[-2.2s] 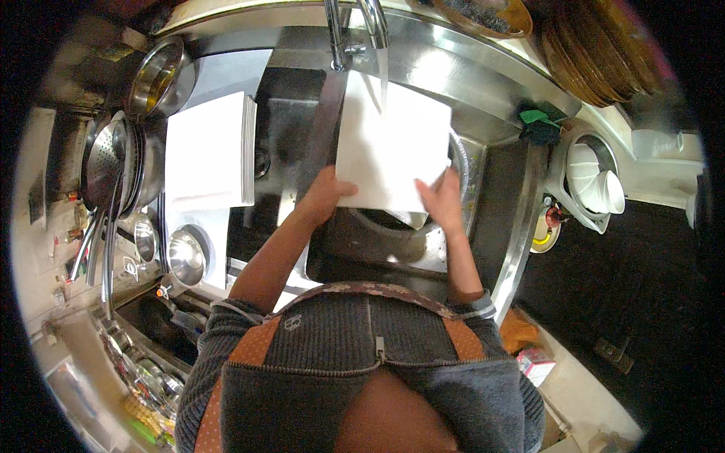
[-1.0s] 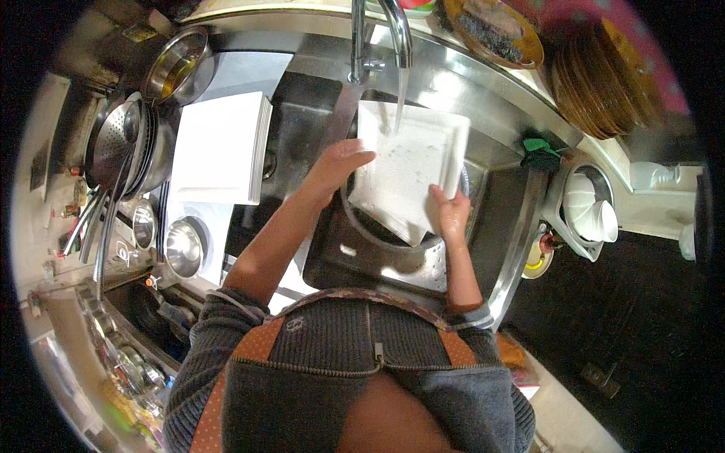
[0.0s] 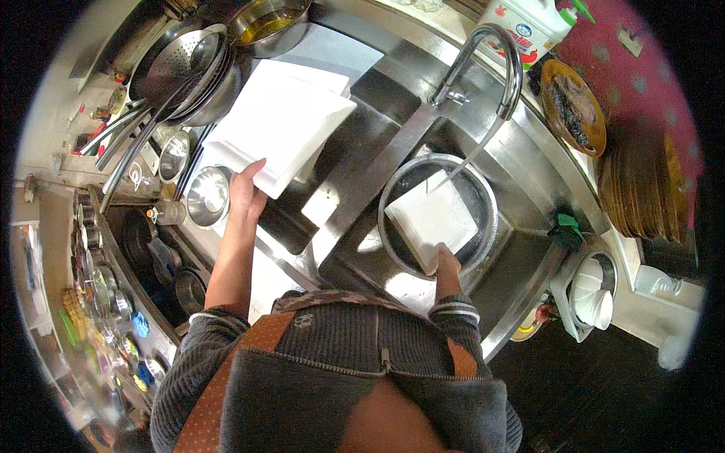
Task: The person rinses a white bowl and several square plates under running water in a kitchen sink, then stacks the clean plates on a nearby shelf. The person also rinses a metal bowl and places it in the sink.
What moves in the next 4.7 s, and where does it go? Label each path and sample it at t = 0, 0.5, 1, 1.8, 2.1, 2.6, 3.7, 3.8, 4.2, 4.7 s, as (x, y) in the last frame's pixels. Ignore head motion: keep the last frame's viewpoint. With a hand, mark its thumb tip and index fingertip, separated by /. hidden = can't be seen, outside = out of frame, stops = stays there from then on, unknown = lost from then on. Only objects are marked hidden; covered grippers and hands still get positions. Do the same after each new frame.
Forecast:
white square plate: (279, 128) (294, 111) (294, 111) (294, 111) (294, 111) (294, 111) hidden hidden hidden hidden
white square plate: (432, 217) (459, 226) (458, 187) (459, 191) (465, 185) (455, 200) (291, 107) stops
white square plate: hidden (430, 239) (430, 239) (430, 239) (430, 239) hidden (475, 221) (481, 217) (455, 194) (475, 192)
left hand: (260, 157)/(262, 152) (341, 169)/(336, 202) (411, 200)/(416, 198) (434, 184)/(436, 187) (451, 191)/(453, 193) (427, 197)/(424, 193) (286, 150)/(284, 169) (291, 154)/(289, 174) (410, 210)/(415, 203) (407, 188)/(399, 183)
right hand: (436, 248)/(439, 254) (469, 252)/(471, 247) (452, 240)/(472, 230) (472, 229)/(480, 229) (447, 238)/(469, 221) (471, 234)/(463, 232) (478, 264)/(486, 253) (479, 262)/(488, 251) (454, 241)/(477, 230) (505, 227)/(497, 224)

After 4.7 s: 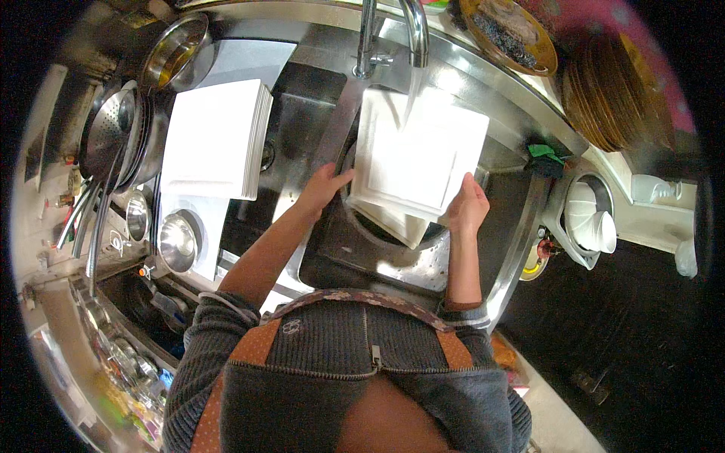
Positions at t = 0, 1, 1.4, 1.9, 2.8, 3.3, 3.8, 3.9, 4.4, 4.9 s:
white square plate: (419, 153) (399, 172) (262, 154) (213, 145) (211, 137) (211, 137) (211, 137) (211, 137) (211, 137) hidden
white square plate: (399, 225) (395, 200) (394, 195) (426, 196) (384, 156) (409, 147) (401, 155) (410, 160) (334, 171) (208, 154)
white square plate: hidden hidden hidden hidden (385, 214) (385, 214) (385, 214) (385, 214) (416, 198) (426, 206)
left hand: (353, 171)/(345, 167) (370, 175)/(368, 168) (218, 188)/(213, 175) (203, 180)/(205, 196) (366, 165)/(383, 167) (364, 166)/(369, 163) (400, 159)/(396, 160) (391, 155)/(382, 148) (284, 191)/(283, 178) (191, 191)/(197, 189)
right hand: (469, 176)/(460, 175) (439, 193)/(426, 195) (406, 218)/(409, 222) (447, 221)/(450, 212) (406, 210)/(417, 191) (459, 178)/(440, 175) (416, 208)/(427, 188) (431, 204)/(438, 192) (418, 212)/(433, 218) (443, 218)/(443, 219)

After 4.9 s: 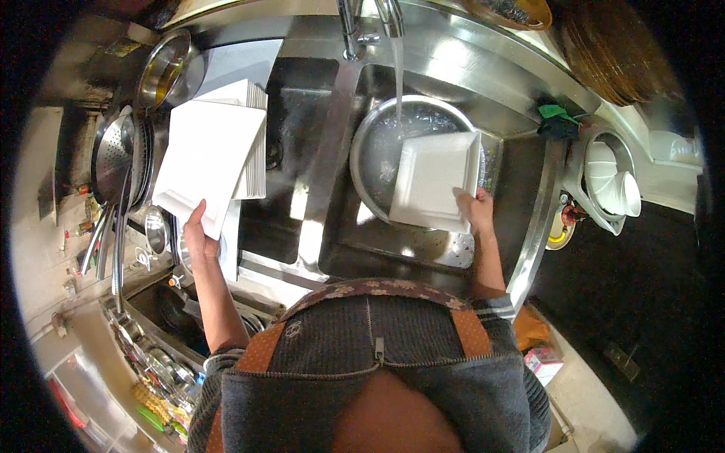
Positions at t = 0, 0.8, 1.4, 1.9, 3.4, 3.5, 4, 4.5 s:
white square plate: (211, 162) (209, 147) stops
white square plate: (436, 181) (376, 146) (403, 139) (382, 139) (364, 139) (368, 139) (443, 145) (422, 164)
left hand: (200, 200)/(207, 196) (358, 169)/(370, 159) (382, 201)/(385, 193) (385, 186)/(388, 181) (349, 186)/(353, 179) (351, 186)/(352, 177) (411, 182)/(411, 186) (392, 189)/(389, 189)
right hand: (459, 192)/(459, 193) (413, 201)/(426, 173) (475, 118)/(470, 123) (383, 116)/(385, 90) (367, 32)/(361, 38) (371, 21)/(365, 28) (478, 172)/(478, 175) (444, 184)/(447, 197)

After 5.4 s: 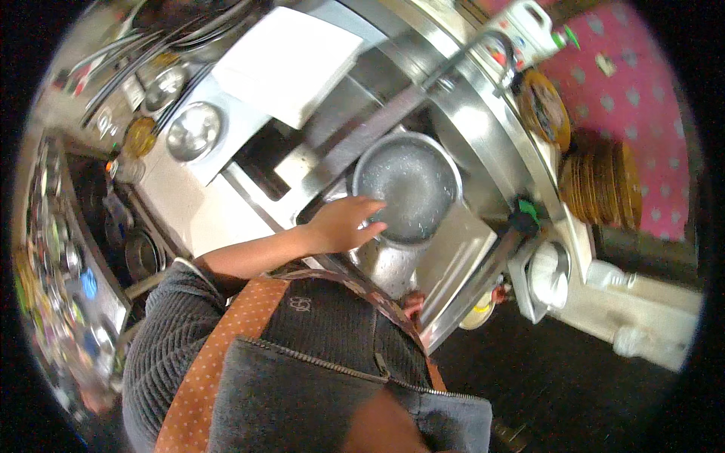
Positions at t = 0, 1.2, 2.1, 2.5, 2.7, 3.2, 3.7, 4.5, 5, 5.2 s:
white square plate: (451, 258) (297, 63) (403, 139) hidden hidden hidden hidden hidden hidden hidden
stack of white square plates: (288, 68) (295, 70) (383, 121) (471, 204) (480, 230) (446, 284) (439, 289) (437, 279) stops
left hand: (381, 229)/(381, 204) (247, 74)/(235, 80) (336, 130)/(322, 76) (438, 267)/(489, 216) (445, 297)/(503, 265) (406, 364)/(462, 351) (396, 378)/(446, 380) (387, 380)/(432, 383) (381, 382)/(425, 389) (382, 378)/(422, 378)
right hand: (429, 301)/(422, 293) (345, 53)/(357, 61) (428, 176)/(428, 150) (436, 211)/(435, 173) (441, 224)/(440, 187) (443, 255)/(443, 220) (446, 255)/(444, 223) (455, 242)/(450, 212) stops

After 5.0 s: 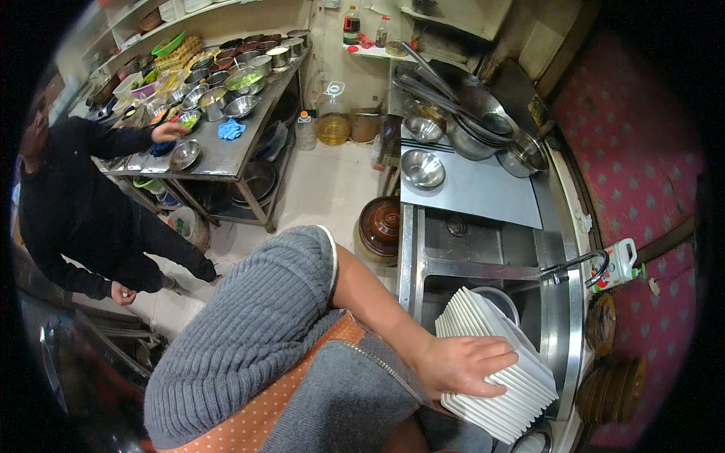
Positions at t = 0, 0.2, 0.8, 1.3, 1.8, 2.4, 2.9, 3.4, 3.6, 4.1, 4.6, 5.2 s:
white square plate: hidden hidden (469, 321) (408, 316) (310, 332) (172, 288) (110, 244) (76, 222) (74, 211) (62, 188) (58, 172) (61, 157)
stack of white square plates: (496, 365) (498, 367) (466, 313) (405, 313) (309, 331) (172, 288) (110, 244) (76, 222) (74, 211) (62, 188) (58, 173) (61, 157)
left hand: (442, 390)/(504, 385) (448, 385)/(508, 373) (418, 325)/(421, 286) (351, 314)/(347, 320) (262, 352)/(284, 356) (157, 341)/(177, 330) (104, 294)/(114, 289) (69, 256)/(75, 256) (66, 242)/(71, 240) (55, 211)/(59, 209) (52, 189)/(55, 190) (55, 169)/(58, 168)
right hand: (502, 369)/(507, 351) (502, 370)/(508, 352) (491, 348)/(484, 332) (463, 319)/(457, 306) (361, 304)/(351, 294) (181, 242)/(179, 246) (109, 205)/(110, 215) (79, 192)/(81, 199) (77, 183)/(78, 190) (66, 167)/(67, 172) (61, 155)/(62, 159) (65, 143)/(66, 147)

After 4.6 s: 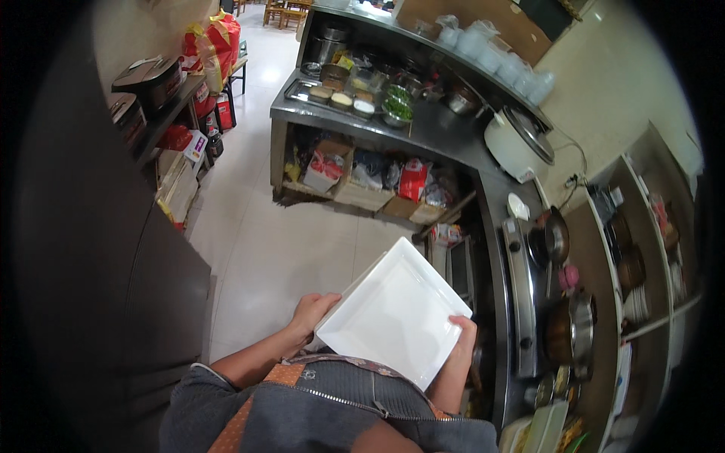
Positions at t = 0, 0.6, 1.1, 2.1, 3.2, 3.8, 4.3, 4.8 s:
white square plate: (395, 316) (437, 178) (441, 150) (449, 127) (509, 211) (587, 334) (672, 348) hidden
stack of white square plates: (393, 316) (437, 178) (440, 150) (448, 128) (509, 211) (585, 333) (666, 350) hidden
left hand: (335, 296)/(336, 309) (404, 163)/(409, 173) (417, 135)/(420, 146) (435, 120)/(431, 126) (489, 176)/(495, 185) (587, 290)/(582, 311) (683, 295)/(675, 324) (594, 227)/(593, 243)
right hand: (454, 320)/(440, 300) (472, 179)/(460, 178) (466, 152)/(460, 154) (465, 139)/(459, 152) (488, 226)/(490, 241) (558, 366)/(559, 382) unknown

